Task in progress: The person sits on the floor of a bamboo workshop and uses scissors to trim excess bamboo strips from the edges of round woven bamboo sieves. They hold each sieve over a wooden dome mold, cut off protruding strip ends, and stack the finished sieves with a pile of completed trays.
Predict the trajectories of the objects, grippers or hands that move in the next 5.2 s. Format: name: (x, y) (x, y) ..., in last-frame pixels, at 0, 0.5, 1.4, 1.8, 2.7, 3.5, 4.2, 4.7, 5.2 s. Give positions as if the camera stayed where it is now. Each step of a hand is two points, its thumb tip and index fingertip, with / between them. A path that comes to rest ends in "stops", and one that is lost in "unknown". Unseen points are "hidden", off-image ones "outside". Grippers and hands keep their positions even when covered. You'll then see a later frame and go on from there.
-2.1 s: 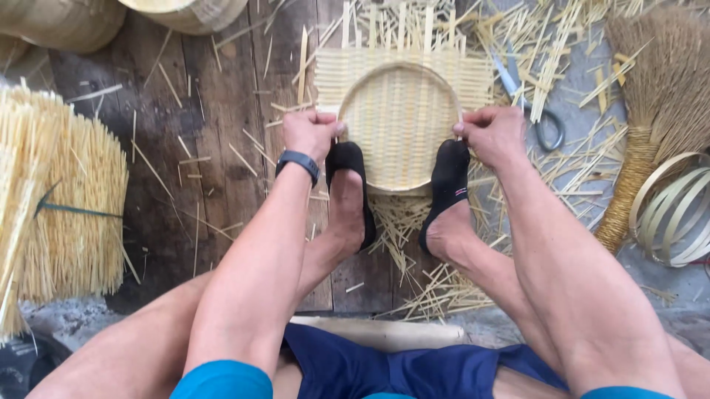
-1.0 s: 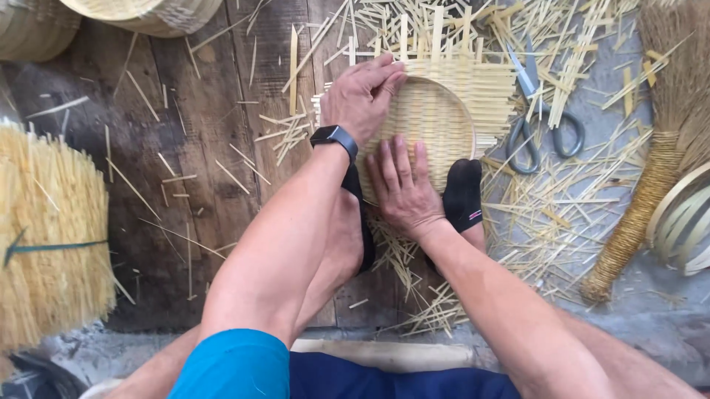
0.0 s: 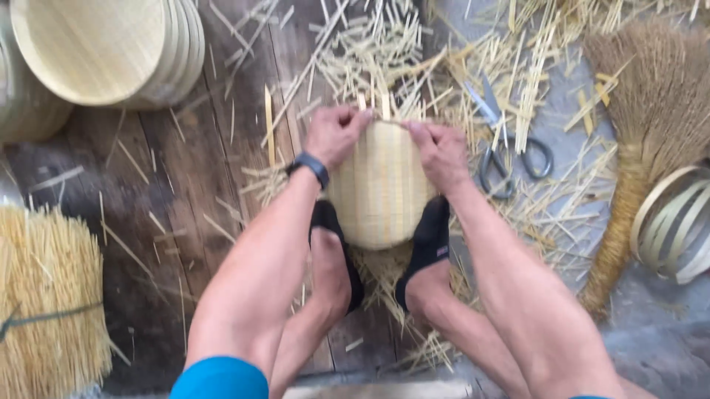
round woven bamboo sieve: (383, 184) (387, 132) (380, 172) (375, 179) (383, 187) (383, 179) (381, 185) (377, 183) (375, 183)
large metal scissors: (501, 131) (501, 131) (500, 174) (435, 199) (450, 161) (441, 148) (454, 154) (464, 146) (450, 158)
round wooden dome mold: hidden hidden (383, 172) (378, 179) (387, 188) (385, 179) (384, 184) (381, 183) (378, 183)
left hand: (368, 104)/(357, 119) (388, 146)/(375, 124) (397, 205)/(398, 140) (385, 196)/(376, 149) (386, 208)/(391, 154) (407, 195)/(350, 152) (402, 215)/(367, 146) (391, 204)/(365, 151) (386, 208)/(372, 151)
right hand: (409, 115)/(399, 116) (557, 126)/(574, 146) (478, 201)/(480, 200) (426, 216)/(434, 226) (457, 171)/(479, 163) (455, 167)/(478, 154) (466, 160)/(486, 157) (464, 170)/(497, 147) (448, 173)/(479, 157)

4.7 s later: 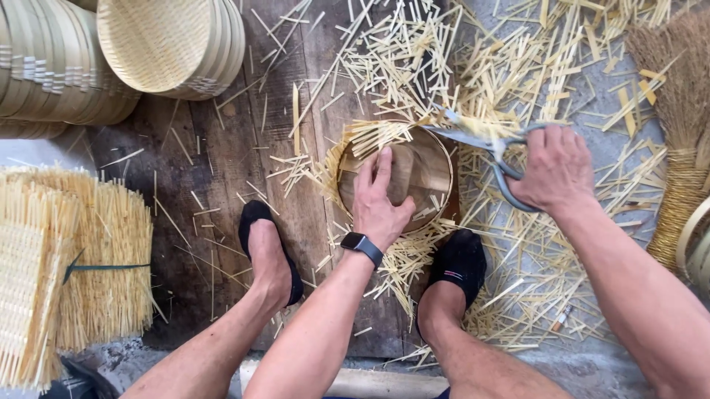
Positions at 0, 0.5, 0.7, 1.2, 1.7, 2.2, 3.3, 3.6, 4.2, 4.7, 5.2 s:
round woven bamboo sieve: (394, 177) (393, 177) (394, 176) (398, 181) (391, 182) (400, 181) (404, 192) (404, 193) (407, 194) (398, 193) (391, 172)
large metal scissors: (497, 144) (479, 156) (468, 146) (470, 146) (480, 150) (475, 142) (545, 129) stops
round wooden dome mold: (398, 177) (396, 177) (396, 176) (400, 182) (392, 182) (400, 181) (401, 196) (401, 198) (406, 194) (395, 194) (389, 174)
woven bamboo edge offcut: hidden hidden hidden hidden hidden hidden (674, 139) (641, 142) stops
left hand: (409, 199)/(383, 145) (404, 202)/(391, 145) (406, 206)/(384, 145) (403, 208)/(393, 154) (415, 208)/(404, 163) (432, 215)/(422, 177) (410, 138)/(396, 127) (426, 142)/(412, 140) (360, 179)/(356, 175) (363, 209)/(370, 209) (379, 215)/(386, 210)
right hand: (496, 169)/(537, 146) (477, 172)/(514, 156) (491, 154)/(505, 154) (491, 155)/(517, 147) (497, 156)/(518, 152) (488, 152)/(520, 148) (478, 186)/(490, 176) (449, 192)/(457, 195) (456, 205)/(463, 205) (443, 216)/(440, 208) (431, 208)/(432, 208)

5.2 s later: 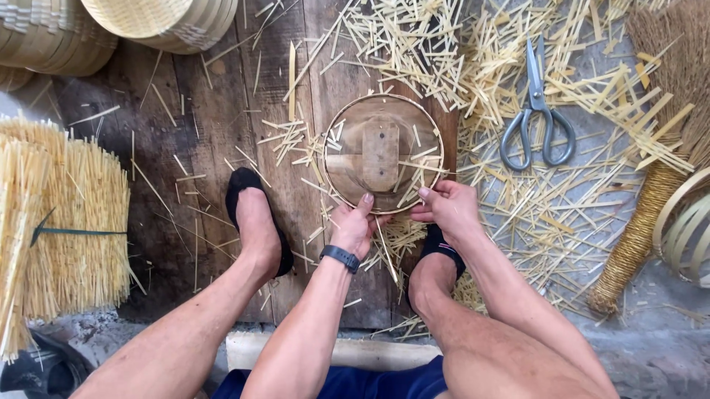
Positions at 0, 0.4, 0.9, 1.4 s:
round woven bamboo sieve: (383, 153) (405, 146) (373, 153) (366, 134)
round wooden dome mold: (380, 155) (424, 160) (489, 178) (491, 189)
left hand: (369, 196)/(376, 192) (391, 189)/(377, 145) (322, 125)/(326, 123) (391, 186)/(397, 163)
right hand: (421, 190)/(421, 191) (412, 189)/(445, 150) (542, 183)/(494, 154) (538, 198)/(501, 169)

